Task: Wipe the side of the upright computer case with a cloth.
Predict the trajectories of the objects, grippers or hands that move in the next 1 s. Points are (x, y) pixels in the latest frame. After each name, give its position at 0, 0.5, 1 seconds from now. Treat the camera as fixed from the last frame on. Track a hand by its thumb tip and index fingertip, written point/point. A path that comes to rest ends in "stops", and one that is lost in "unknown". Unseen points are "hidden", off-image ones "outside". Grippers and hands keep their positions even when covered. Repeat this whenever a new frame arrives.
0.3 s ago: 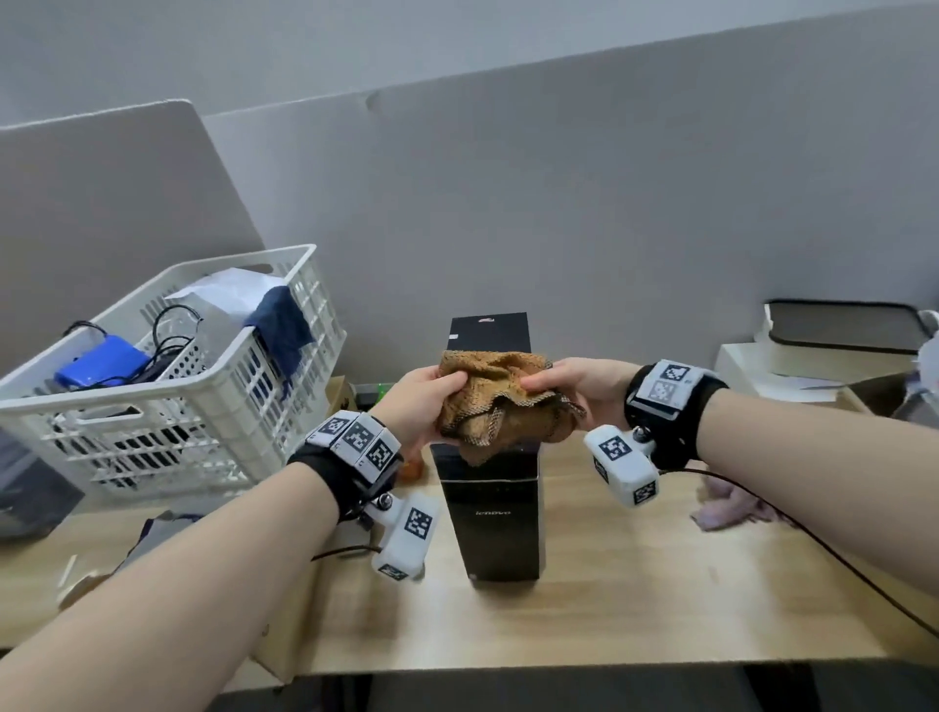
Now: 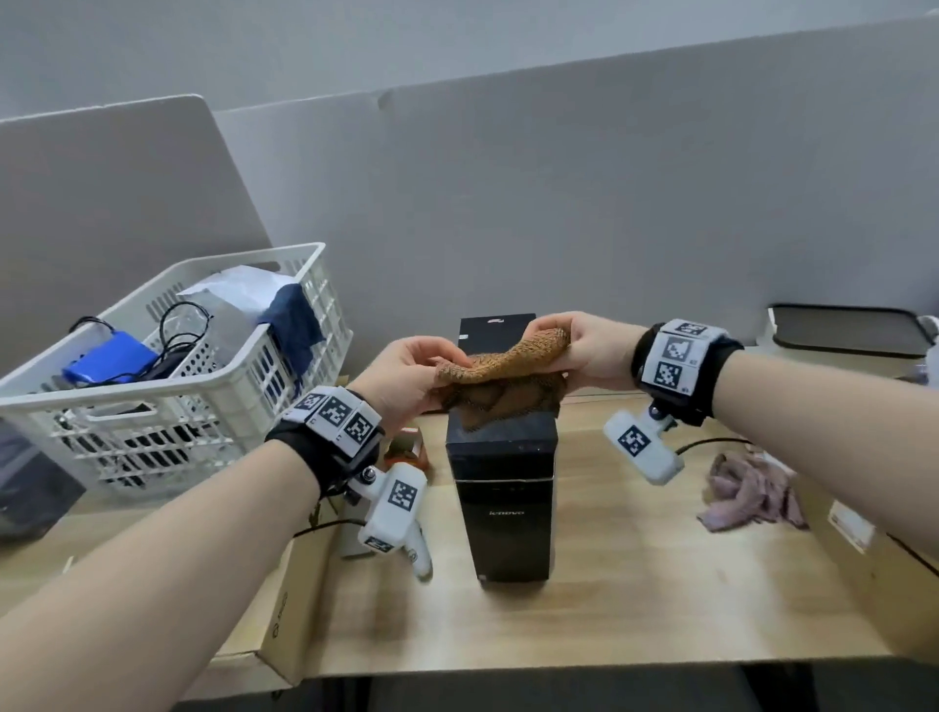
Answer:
orange-brown cloth: (503, 377) (445, 463) (398, 587)
left hand: (461, 379)/(467, 372) (422, 461)/(419, 454) (377, 588)/(379, 577)
right hand: (527, 372)/(522, 360) (463, 451)/(462, 451) (416, 586)/(407, 580)

